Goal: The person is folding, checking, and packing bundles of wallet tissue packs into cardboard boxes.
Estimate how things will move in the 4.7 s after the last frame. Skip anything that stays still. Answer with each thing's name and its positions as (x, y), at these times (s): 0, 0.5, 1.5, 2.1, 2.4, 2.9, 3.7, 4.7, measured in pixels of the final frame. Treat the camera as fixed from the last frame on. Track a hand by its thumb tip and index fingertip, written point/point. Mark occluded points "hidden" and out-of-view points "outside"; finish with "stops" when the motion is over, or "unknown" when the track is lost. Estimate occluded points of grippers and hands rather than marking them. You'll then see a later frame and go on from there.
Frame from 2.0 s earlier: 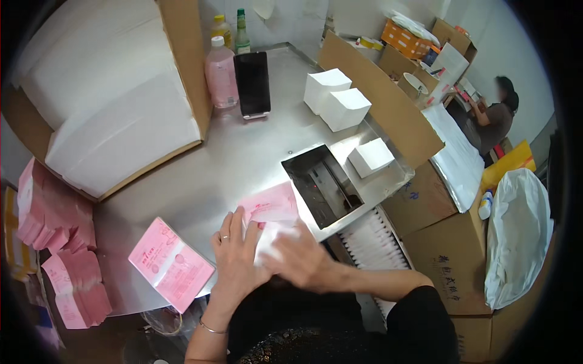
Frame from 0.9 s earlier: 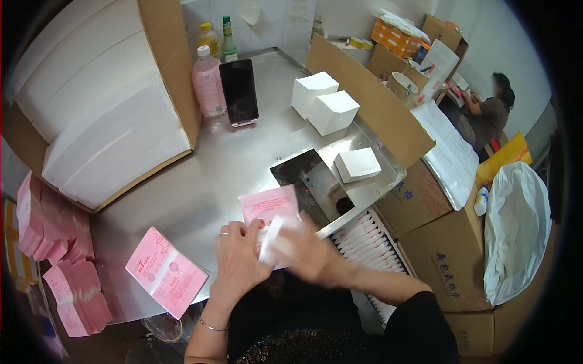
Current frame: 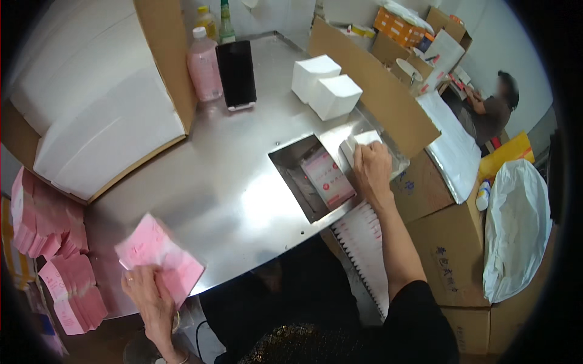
pink tissue wallet wrapper: (159, 258) (257, 223) (263, 218) (270, 211) (282, 186) (326, 186) hidden hidden
pink tissue wallet wrapper: hidden (162, 266) (162, 266) (162, 266) (162, 266) (162, 259) (274, 224) (266, 220)
small bundle of white tissues: hidden hidden (366, 145) (270, 238) hidden hidden hidden hidden
small bundle of white tissues: hidden hidden hidden (373, 150) (373, 150) (375, 148) (368, 150) (263, 247)
left hand: (159, 283)/(157, 271) (249, 254)/(259, 233) (277, 240)/(257, 213) (258, 242)/(254, 210) (260, 253)/(255, 215) (164, 282)/(158, 270) (263, 245)/(263, 239) (265, 255)/(256, 226)
right hand: (355, 151)/(360, 151) (366, 150)/(363, 143) (355, 154)/(358, 149) (277, 268)/(263, 256) (277, 182)/(276, 175) (361, 157)/(366, 157) (366, 160)/(366, 144) (274, 264)/(263, 257)

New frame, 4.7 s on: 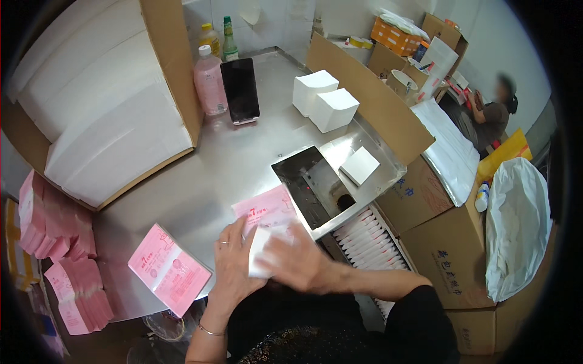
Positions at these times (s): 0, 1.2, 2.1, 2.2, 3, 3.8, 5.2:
small bundle of white tissues: (360, 165) (295, 207) hidden hidden hidden hidden hidden
row of wallet tissue packs: hidden hidden (405, 314) (405, 314) (405, 314) (405, 314) (413, 324)
left hand: (270, 260)/(262, 232) (277, 256)/(269, 230) (265, 238)/(259, 225) (262, 237)/(256, 224) (314, 259)/(316, 239) (388, 349)/(411, 334) (385, 318)/(398, 295)
right hand: (279, 267)/(268, 261) (301, 230)/(293, 216) (388, 285)/(403, 267) (389, 287)/(406, 270) (419, 325)/(429, 323) (407, 337)/(421, 345) (412, 335)/(426, 343)

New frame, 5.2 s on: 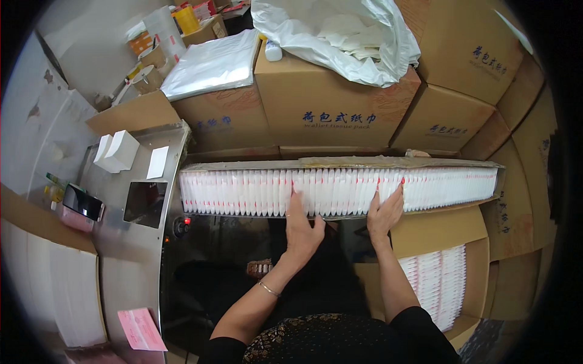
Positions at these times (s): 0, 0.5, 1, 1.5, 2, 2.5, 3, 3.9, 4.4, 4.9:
row of wallet tissue packs: (346, 192) (332, 192) (334, 193) (434, 300) (426, 289) stops
row of wallet tissue packs: (440, 187) (440, 187) (440, 187) (440, 187) (440, 187) (441, 183) (435, 182) (429, 186) (425, 183) (389, 187)
left hand: (316, 215)/(298, 190) (290, 208)/(263, 189) (290, 201)/(257, 180) (416, 284)/(432, 239) (394, 239)/(395, 208) (401, 198)/(383, 168) (395, 199)/(378, 169) (403, 202)/(384, 169) (399, 203)/(375, 176) (351, 200)/(323, 174)
right hand: (377, 193)/(401, 183) (374, 189)/(397, 178) (350, 193)/(393, 180) (418, 327)/(429, 331) (412, 309)/(418, 310) (422, 207)/(425, 201) (420, 190)/(428, 190) (451, 193)/(453, 186) (458, 175)/(462, 183) (401, 192)/(430, 175)

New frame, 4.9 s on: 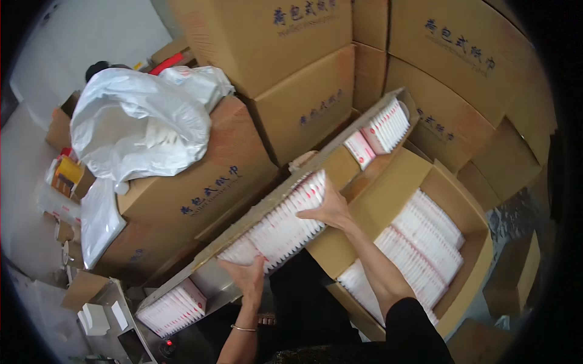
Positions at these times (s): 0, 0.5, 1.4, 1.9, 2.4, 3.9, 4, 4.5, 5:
row of wallet tissue packs: (277, 227) (413, 244) hidden hidden hidden hidden hidden hidden hidden
row of wallet tissue packs: (384, 127) (384, 127) (382, 136) (319, 189) (222, 278) (214, 281) (210, 284) (202, 287) (193, 295)
roll of clear tape: (402, 109) (402, 109) (400, 109) (349, 157) (260, 243) stops
left hand: (258, 257)/(223, 252) (380, 252)/(362, 203) (363, 194)/(342, 177) (319, 214)/(286, 204) (219, 289)/(188, 287) (227, 299)/(208, 292) (217, 303)/(194, 296) (196, 307)/(178, 304) (189, 310)/(156, 313)
right hand: (299, 215)/(320, 171) (432, 263)/(451, 250) (392, 109)/(399, 108) (335, 168)/(344, 151) (241, 272)/(252, 234) (240, 266)/(246, 235) (240, 266)/(246, 234) (242, 262)/(248, 231) (232, 279)/(242, 248)

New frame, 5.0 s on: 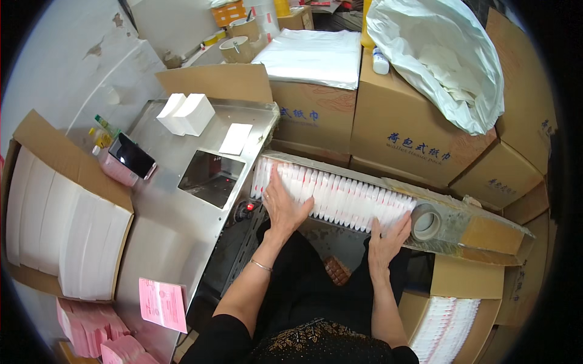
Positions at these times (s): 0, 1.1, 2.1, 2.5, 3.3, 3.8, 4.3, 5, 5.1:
pink tissue wallet wrapper: (163, 304) (163, 304) (163, 304) (163, 304) (163, 304) (163, 304) (153, 303) stops
small bundle of white tissues: (235, 139) (235, 139) (235, 139) (235, 139) (235, 139) (237, 144) (191, 104) hidden hidden
tall stack of white tissues: (195, 114) (195, 114) (195, 114) (195, 114) (195, 114) (195, 114) (195, 115) (221, 127) (219, 127)
tall stack of white tissues: (172, 114) (172, 114) (172, 114) (172, 114) (172, 114) (172, 114) (172, 114) (190, 126) (192, 121)
row of wallet tissue packs: (342, 198) (479, 326) (440, 337) hidden hidden hidden hidden hidden hidden
roll of clear tape: (425, 222) (425, 222) (425, 222) (425, 222) (287, 188) (274, 189) stops
left hand: (306, 201)/(273, 172) (480, 310)/(505, 276) (442, 314)/(453, 306) (362, 280)/(367, 264) (213, 299)/(199, 288) (171, 303)/(147, 297) (166, 314)/(163, 316) (163, 315)/(163, 318) (162, 315)/(162, 318)
right hand: (377, 221)/(413, 211) (462, 350)/(465, 358) (453, 322)/(464, 323) (454, 255)/(473, 248) (308, 185)/(314, 177) (240, 159)/(240, 154) (185, 115)/(191, 111) (190, 108)/(195, 106) (198, 92)/(202, 88)

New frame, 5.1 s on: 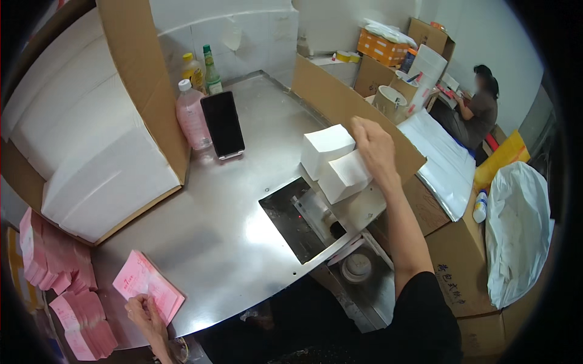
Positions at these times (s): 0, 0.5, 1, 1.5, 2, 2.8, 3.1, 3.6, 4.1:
pink tissue wallet wrapper: (148, 288) (159, 283) (267, 265) (246, 268) (266, 264) (291, 240) (291, 240) hidden hidden
pink tissue wallet wrapper: hidden hidden (148, 294) (148, 294) (148, 294) (148, 294) (159, 281) (258, 261) (263, 260)
small bundle of white tissues: hidden (354, 165) (317, 186) hidden hidden hidden hidden hidden hidden
small bundle of white tissues: hidden hidden hidden hidden hidden (351, 172) (356, 167) (357, 165) (269, 266)
left hand: (149, 298)/(147, 299) (168, 296)/(166, 295) (273, 281)/(268, 268) (259, 276)/(243, 252) (278, 280)/(260, 261) (194, 308)/(190, 301) (179, 302)/(174, 291) (266, 279)/(264, 271) (270, 281)/(256, 251)
right hand: (354, 128)/(353, 123) (341, 177)/(348, 168) (324, 213)/(319, 196) (295, 240)/(294, 232) (353, 182)/(352, 169) (317, 215)/(318, 211) (349, 182)/(350, 172) (353, 174)/(352, 167) (275, 270)/(271, 258)

